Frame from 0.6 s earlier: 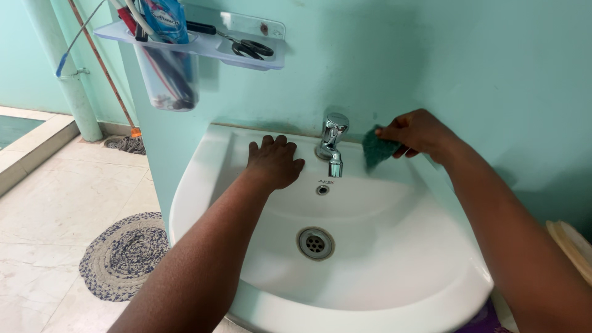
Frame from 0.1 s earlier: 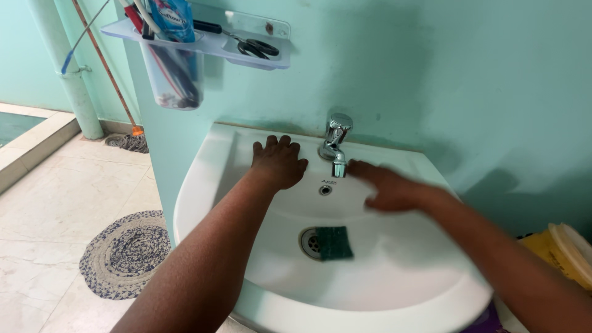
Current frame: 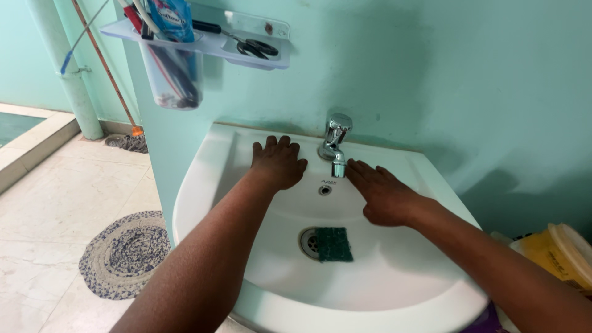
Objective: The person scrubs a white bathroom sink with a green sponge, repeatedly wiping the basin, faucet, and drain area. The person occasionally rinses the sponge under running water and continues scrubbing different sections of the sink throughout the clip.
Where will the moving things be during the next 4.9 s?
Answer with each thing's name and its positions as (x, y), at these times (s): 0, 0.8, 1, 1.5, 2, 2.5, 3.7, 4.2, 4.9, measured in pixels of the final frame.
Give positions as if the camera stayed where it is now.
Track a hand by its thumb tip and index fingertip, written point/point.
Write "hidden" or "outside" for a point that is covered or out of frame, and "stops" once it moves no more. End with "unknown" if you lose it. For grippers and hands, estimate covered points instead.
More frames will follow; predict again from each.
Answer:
green scrub sponge: (334, 244) (378, 160) (354, 155) (386, 170) (354, 140) (414, 163) (294, 138) (312, 163) (288, 141)
left hand: (303, 162)/(292, 152) (303, 162)/(293, 154) (304, 163)/(293, 153) (304, 163)/(293, 154) (303, 162)/(293, 150) (302, 161)/(291, 152) (285, 144)/(276, 140) (288, 144)/(280, 143) (293, 158)/(283, 136)
right hand: (371, 203)/(344, 167) (387, 163)/(380, 156) (366, 178)/(348, 158) (398, 205)/(379, 172) (356, 189)/(340, 145) (405, 201)/(397, 168) (288, 188)/(281, 149) (315, 214)/(305, 169) (363, 218)/(348, 204)

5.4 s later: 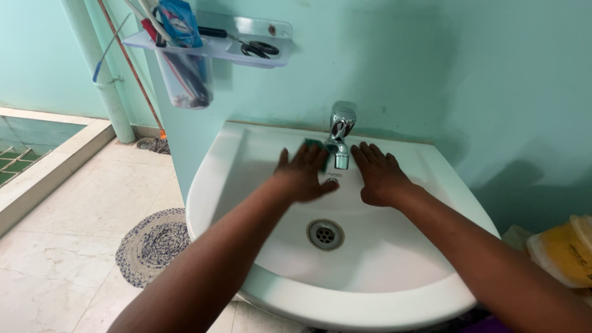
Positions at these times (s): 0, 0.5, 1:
green scrub sponge: (316, 152) (264, 151) (310, 141)
left hand: (337, 188)/(325, 146) (306, 202)/(281, 153) (328, 196)/(318, 139)

